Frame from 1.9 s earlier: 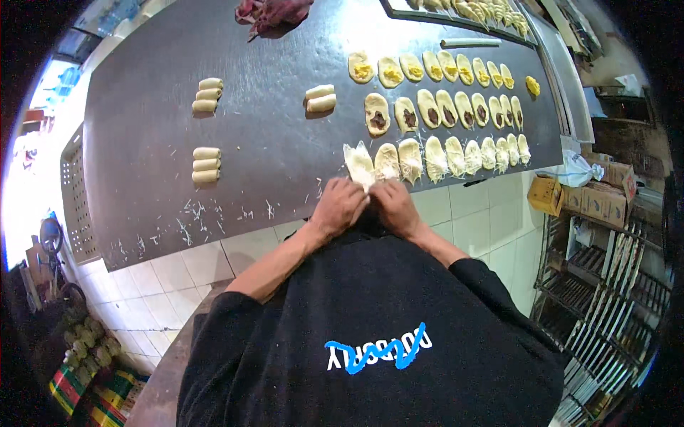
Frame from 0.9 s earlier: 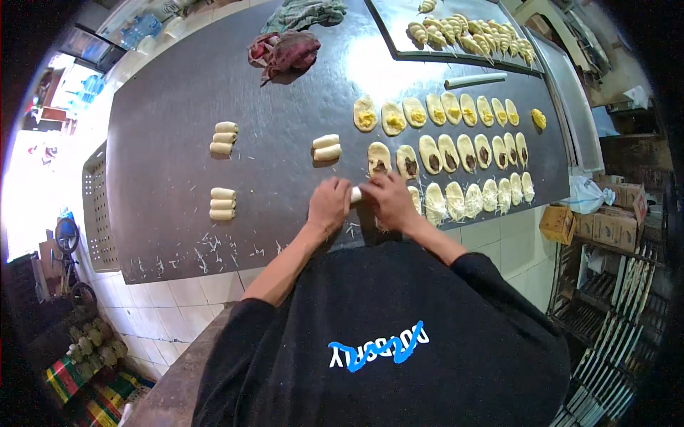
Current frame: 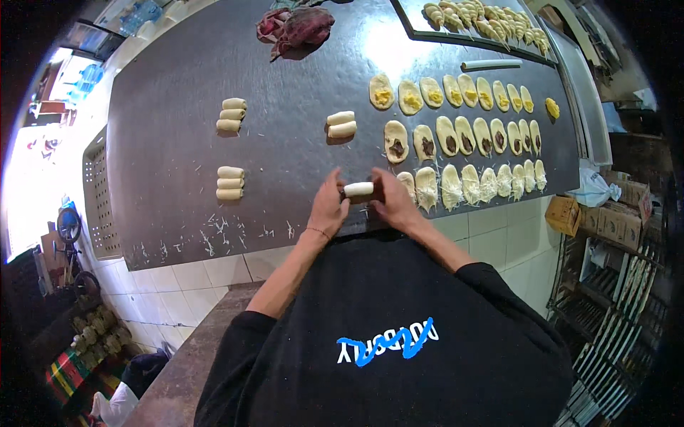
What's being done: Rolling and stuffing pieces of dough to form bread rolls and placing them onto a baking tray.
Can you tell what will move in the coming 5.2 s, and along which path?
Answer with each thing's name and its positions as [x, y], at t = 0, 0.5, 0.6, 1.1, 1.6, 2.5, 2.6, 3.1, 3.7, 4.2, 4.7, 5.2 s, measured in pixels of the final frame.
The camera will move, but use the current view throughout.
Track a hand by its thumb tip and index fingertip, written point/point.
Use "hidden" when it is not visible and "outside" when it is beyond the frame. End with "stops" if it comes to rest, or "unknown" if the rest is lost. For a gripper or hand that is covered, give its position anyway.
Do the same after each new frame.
cheese-filled dough piece: [358, 189] [345, 147] [345, 147] [329, 165] [274, 190] stops
pair of dough rolls: [341, 124] [341, 124] [341, 124] [328, 150] [282, 173] stops
yellow-filled dough piece: [381, 92] [381, 92] [381, 92] [381, 92] [381, 92] [381, 92] [378, 100] [373, 95] [376, 93] [375, 90] [369, 77] [358, 98]
left hand: [346, 198]/[343, 164] [337, 160]/[320, 146] [344, 160]/[336, 160] [327, 159]/[309, 162] [304, 148]/[303, 145] [366, 85]/[344, 68] [370, 87]/[344, 62] [357, 75]/[348, 61] [381, 116]/[378, 111] [368, 93]/[364, 91] [358, 72]/[355, 71] [336, 118]/[328, 112]
right hand: [376, 193]/[374, 167] [363, 132]/[362, 115] [353, 116]/[350, 107] [336, 144]/[333, 141] [358, 130]/[361, 127] [385, 76]/[404, 61] [383, 80]/[404, 57] [382, 63]/[393, 41] [390, 117]/[388, 112] [388, 100]/[387, 91] [379, 71]/[379, 67] [369, 114]/[359, 94]

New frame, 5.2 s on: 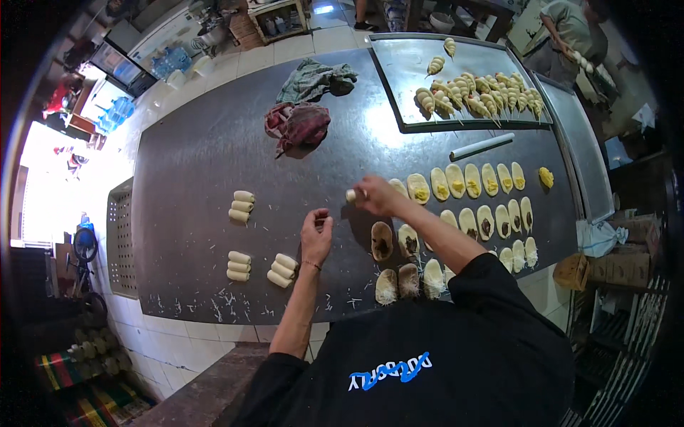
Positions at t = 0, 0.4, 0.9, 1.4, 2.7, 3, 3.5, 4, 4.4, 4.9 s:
yellow-filled dough piece: [353, 195] [360, 196] [366, 191] [366, 191] [366, 191] [366, 191] [366, 191] [366, 191] [362, 204] [358, 221]
chocolate-filled dough piece: [382, 241] [382, 241] [382, 240] [381, 234] [378, 217] [372, 213] [367, 254] [366, 205] [362, 215] [360, 235]
left hand: [331, 217]/[325, 210] [360, 205]/[363, 188] [376, 229]/[340, 189] [364, 239]/[359, 230] [373, 206]/[375, 200] [342, 170]/[341, 162] [363, 260]/[367, 229] [356, 214]/[348, 184] [358, 222]/[358, 201] [354, 222]/[354, 214]
right hand: [362, 212]/[354, 191] [367, 204]/[363, 182] [390, 219]/[416, 180] [392, 231]/[403, 214] [388, 220]/[384, 209] [380, 222]/[376, 209] [376, 259]/[374, 230] [376, 214]/[381, 190] [372, 222]/[371, 197] [368, 223]/[364, 213]

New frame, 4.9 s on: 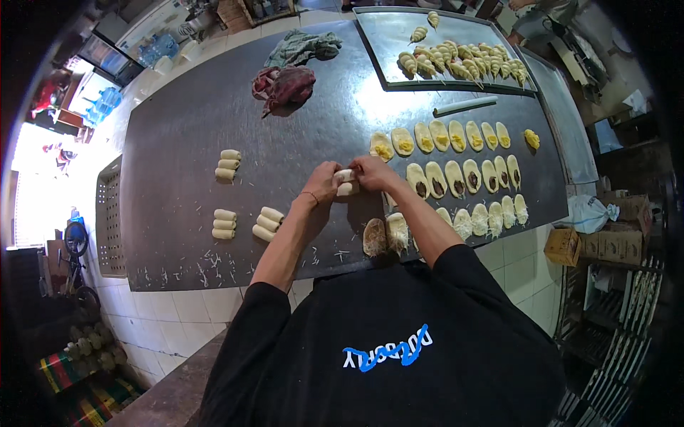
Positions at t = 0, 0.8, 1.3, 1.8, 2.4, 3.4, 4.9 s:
cheese-filled dough piece: [374, 237] [374, 237] [374, 237] [374, 237] [374, 237] [375, 233] [371, 215]
left hand: [340, 177]/[340, 170] [334, 180]/[339, 172] [335, 179]/[339, 172] [335, 180]/[336, 172] [343, 201]/[339, 172] [366, 207]/[321, 174] [357, 184]/[354, 179]
right hand: [354, 177]/[349, 168] [355, 180]/[348, 175] [353, 177]/[346, 170] [347, 175]/[342, 170] [360, 193]/[347, 171] [375, 203]/[399, 162] [375, 215]/[375, 210]

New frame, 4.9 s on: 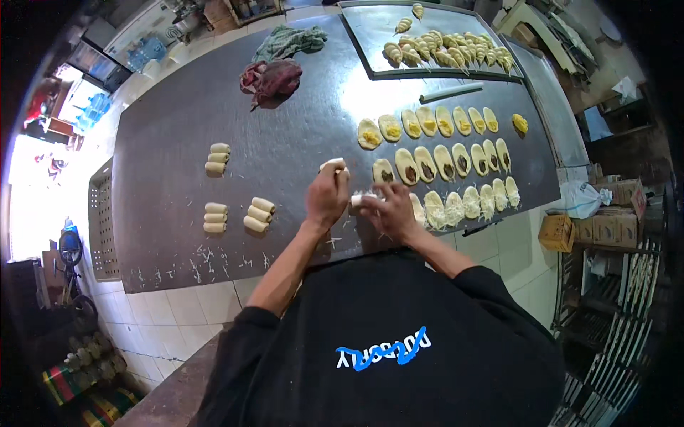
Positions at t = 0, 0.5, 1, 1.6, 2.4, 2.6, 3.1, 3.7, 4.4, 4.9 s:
yellow-filled dough piece: [332, 164] [332, 164] [332, 164] [294, 154] [272, 162] [267, 157] [262, 165] [262, 158] stops
chocolate-filled dough piece: [337, 177] [337, 177] [337, 177] [296, 167] [269, 170] [263, 168] [259, 171] [258, 165] stops
cheese-filled dough piece: [361, 201] [344, 215] [347, 204] [295, 179] [266, 180] [262, 179] [256, 178] [252, 173] stops
yellow-filled dough piece: [369, 133] [369, 133] [369, 133] [369, 133] [369, 133] [369, 133] [369, 133] [369, 133] [369, 133] [374, 147]
left hand: [346, 170]/[343, 166] [346, 219]/[340, 186] [345, 211]/[321, 188] [291, 173]/[292, 179] [251, 163]/[244, 167] [255, 150]/[257, 143] [262, 173]/[255, 181] [353, 130]/[334, 114] [351, 149]/[346, 141] [376, 164]/[376, 158]
right hand: [365, 201]/[365, 195] [354, 219]/[349, 199] [358, 206]/[356, 182] [296, 152]/[296, 157] [288, 162]/[293, 150] [282, 155]/[294, 150] [269, 162]/[266, 159] [381, 117]/[390, 108] [377, 138]/[379, 132] [379, 165]/[380, 159]

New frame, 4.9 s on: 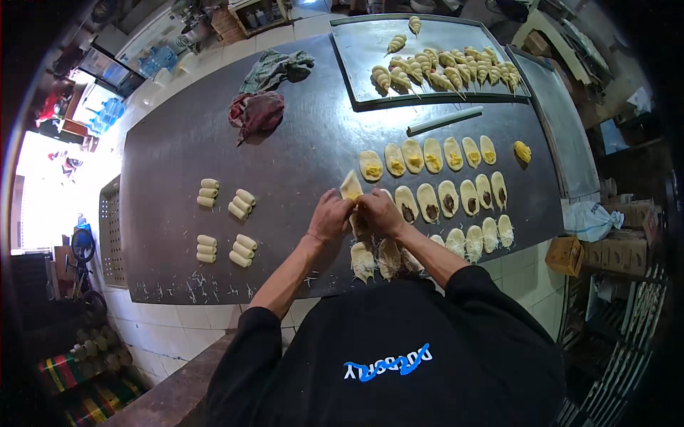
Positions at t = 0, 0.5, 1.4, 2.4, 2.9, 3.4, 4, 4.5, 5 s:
yellow-filled dough piece: [351, 189] [350, 190] [339, 165] [338, 157] [337, 158] [331, 145] [330, 165] [337, 174] [339, 162]
left hand: [354, 206]/[353, 200] [345, 202]/[341, 205] [328, 147]/[320, 143] [343, 182]/[342, 177] [330, 160]/[321, 158] [323, 133]/[322, 134] [319, 153]/[311, 140] [333, 188]/[326, 161] [347, 200]/[315, 170]
right hand: [357, 206]/[358, 200] [363, 201]/[361, 195] [341, 140]/[347, 132] [351, 180]/[351, 177] [346, 157]/[347, 156] [338, 139]/[337, 135] [336, 170]/[327, 154] [352, 180]/[350, 153] [367, 188]/[381, 154]

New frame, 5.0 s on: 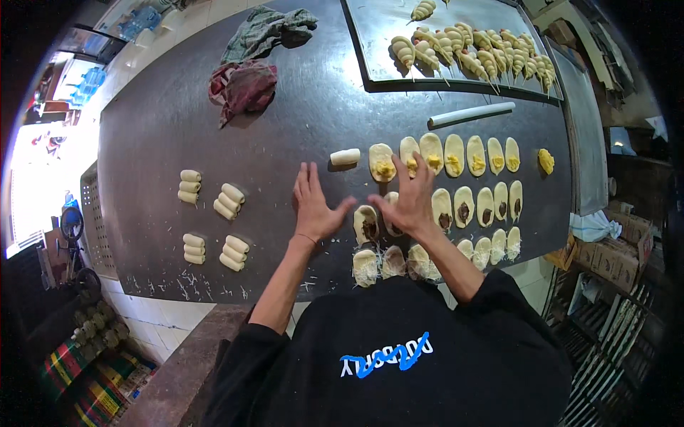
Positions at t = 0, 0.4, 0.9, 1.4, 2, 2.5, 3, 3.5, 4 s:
chocolate-filled dough piece: [366, 224] [364, 218] [364, 215] [364, 213] [363, 215] [361, 202] [351, 201] [352, 212] [346, 169]
left hand: [351, 199]/[315, 161] [354, 182]/[313, 153] [359, 230]/[356, 225] [362, 230]/[360, 224] [346, 212]/[340, 210] [352, 185]/[348, 187] [343, 199]/[331, 166] [348, 216]/[341, 182] [342, 173]/[340, 147]
right hand: [376, 189]/[396, 152] [364, 182]/[397, 138] [378, 229]/[383, 225] [376, 225]/[376, 221] [378, 208]/[383, 202] [371, 200]/[369, 187] [350, 207]/[347, 193] [365, 209]/[364, 186] [356, 169]/[357, 144]

